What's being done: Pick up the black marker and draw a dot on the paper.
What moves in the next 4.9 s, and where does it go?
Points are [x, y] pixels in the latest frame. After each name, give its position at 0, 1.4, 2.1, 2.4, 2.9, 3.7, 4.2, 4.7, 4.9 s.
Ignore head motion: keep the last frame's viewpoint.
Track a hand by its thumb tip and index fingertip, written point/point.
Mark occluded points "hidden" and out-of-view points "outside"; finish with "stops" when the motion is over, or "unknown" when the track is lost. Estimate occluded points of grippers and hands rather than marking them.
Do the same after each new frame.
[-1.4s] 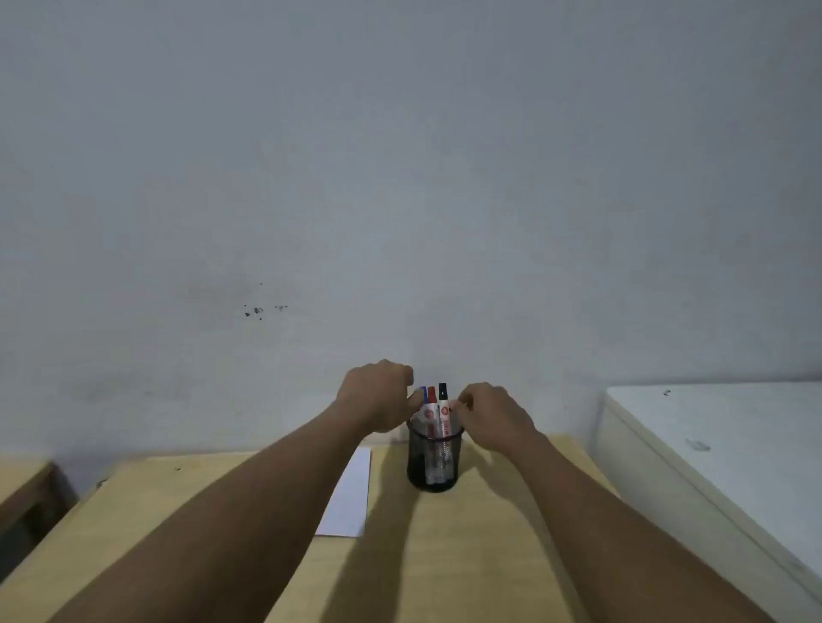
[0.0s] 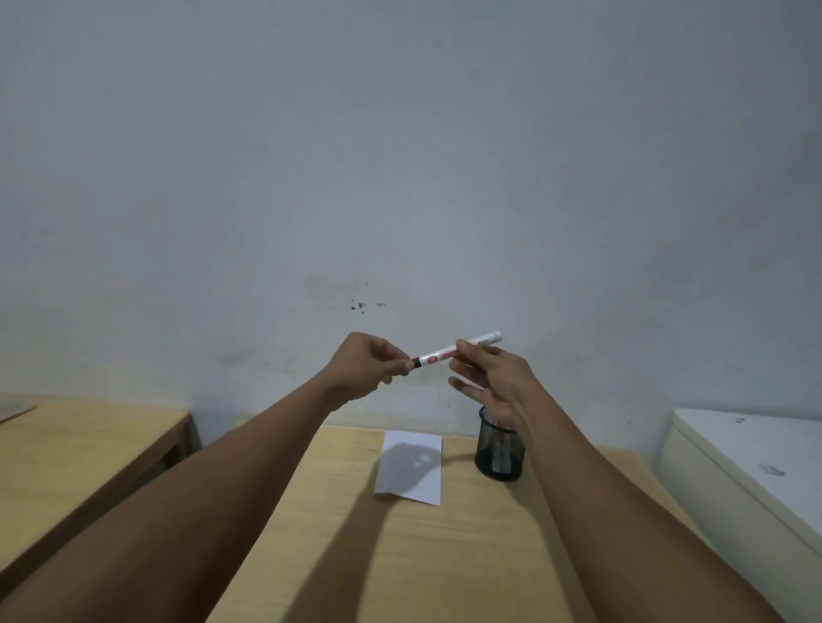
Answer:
black marker: [456, 349] [418, 408] [418, 415] [419, 417] [423, 405] [523, 332] [558, 320] [515, 353] [526, 374]
black marker cap: [414, 364] [383, 455] [383, 456] [383, 457] [382, 458] [448, 351] [495, 339] [507, 333] [526, 338]
left hand: [409, 364]/[407, 365] [387, 458]/[386, 456] [387, 457]/[388, 454] [387, 457]/[387, 453] [386, 458]/[386, 457] [455, 359]/[452, 352] [502, 348]/[496, 339] [516, 336]/[515, 324] [519, 343]/[511, 329]
right hand: [455, 348]/[454, 350] [391, 419]/[395, 417] [393, 420]/[398, 423] [393, 424]/[401, 427] [395, 413]/[398, 416] [482, 340]/[481, 341] [515, 323]/[513, 343] [509, 354]/[512, 354] [518, 357]/[522, 351]

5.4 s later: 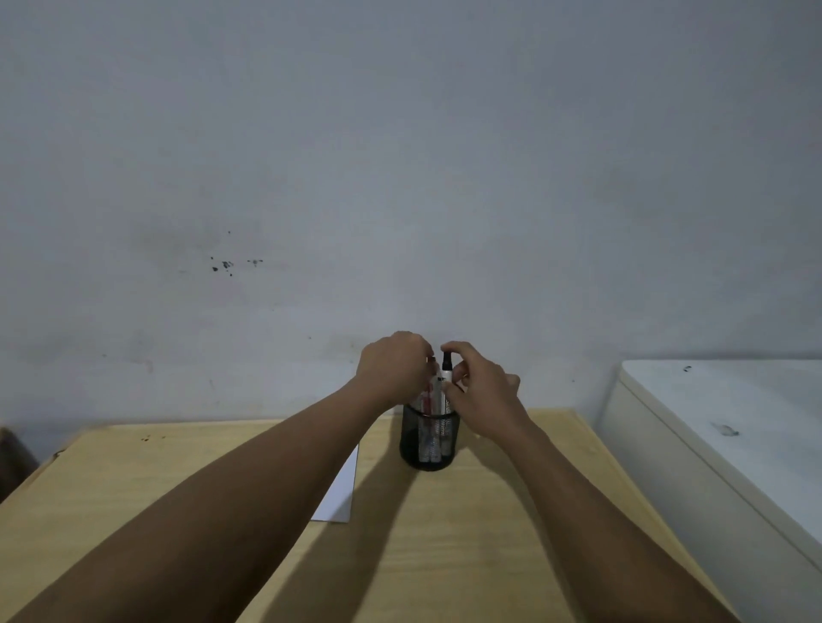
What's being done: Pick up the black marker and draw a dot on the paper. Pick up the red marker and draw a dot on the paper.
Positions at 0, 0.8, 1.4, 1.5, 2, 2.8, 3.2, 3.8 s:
red marker: [434, 410] [422, 325] [362, 318] [345, 327] [331, 365] [336, 398] stops
red marker cap: [433, 366] [398, 277] [287, 353] [277, 364] [256, 430] [291, 469] stops
left hand: [434, 355]/[431, 350] [391, 263]/[396, 272] [295, 371]/[285, 359] [278, 378]/[277, 368] [254, 434]/[249, 453] [286, 471]/[292, 446] stops
right hand: [448, 379]/[440, 347] [436, 349]/[436, 342] [319, 325]/[318, 327] [305, 341]/[302, 342] [301, 376]/[299, 380] [297, 411]/[306, 417] [301, 409]/[310, 418] [300, 412]/[308, 425]

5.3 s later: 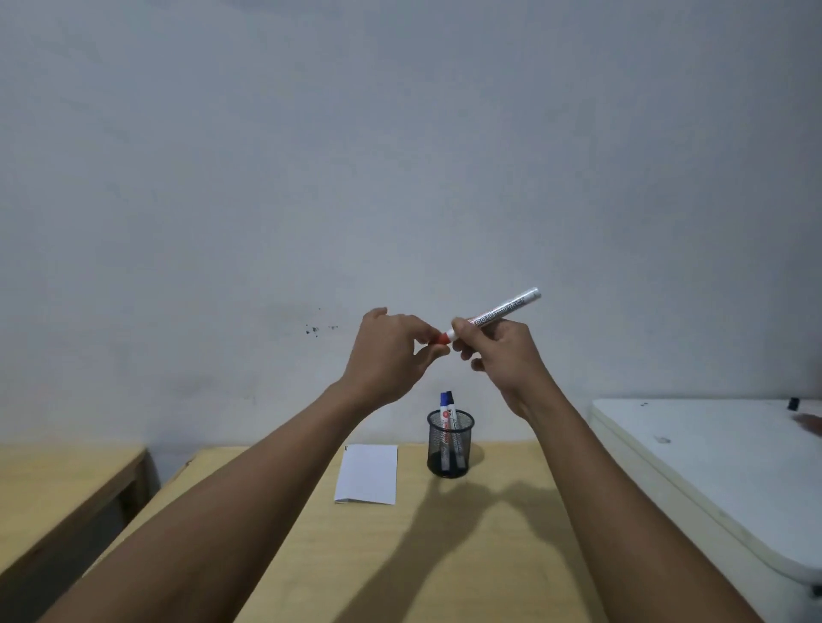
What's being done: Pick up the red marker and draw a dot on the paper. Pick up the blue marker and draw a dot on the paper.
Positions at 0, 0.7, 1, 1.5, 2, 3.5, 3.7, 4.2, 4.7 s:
red marker: [492, 315] [455, 373] [460, 379] [458, 429] stops
blue marker: [444, 433] [444, 433] [444, 433] [442, 428] [424, 342] [377, 409] [374, 418] [377, 422] [377, 425]
red marker cap: [442, 339] [453, 342] [461, 352] [456, 397] stops
blue marker cap: [443, 399] [443, 399] [443, 399] [442, 397] [399, 320] [347, 468] stops
left hand: [444, 344]/[441, 337] [457, 336]/[449, 341] [446, 383]/[435, 376] [443, 402]/[441, 391] [408, 323]/[405, 314] [354, 464]/[350, 463] stops
right hand: [457, 319]/[451, 336] [450, 359]/[455, 355] [459, 369]/[457, 343] [455, 402]/[453, 388] [431, 358]/[434, 354] [355, 422]/[358, 422] [354, 430]/[357, 434] stops

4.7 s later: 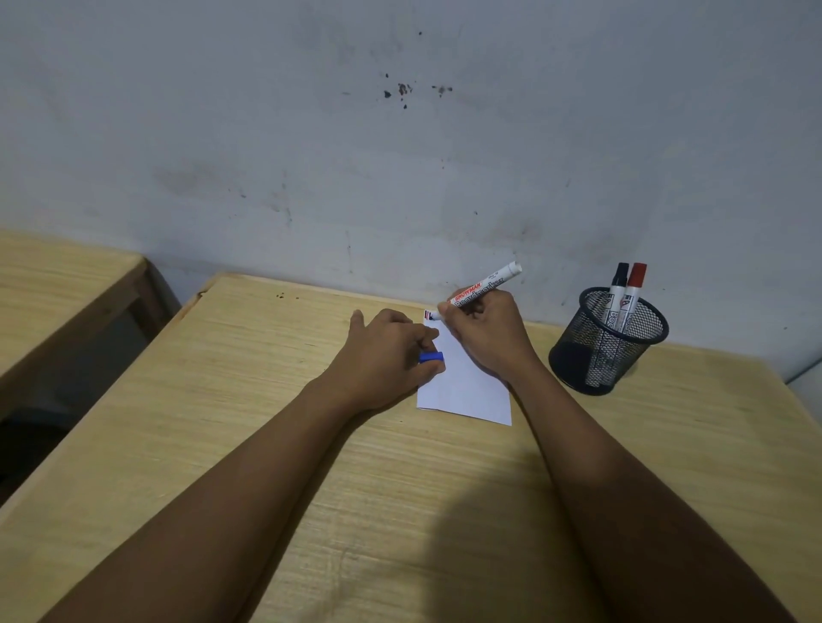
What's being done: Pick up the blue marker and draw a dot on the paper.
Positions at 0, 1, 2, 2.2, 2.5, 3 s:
blue marker: [479, 289] outside hidden outside [807, 278] [655, 318]
blue marker cap: [432, 357] [631, 218] outside outside outside [674, 262]
left hand: [441, 358]/[430, 343] [627, 232]/[617, 207] outside outside [711, 270]/[685, 231] [613, 349]/[603, 317]
right hand: [443, 301]/[448, 302] [760, 187]/[745, 181] outside outside [770, 239]/outside [646, 283]/[668, 243]

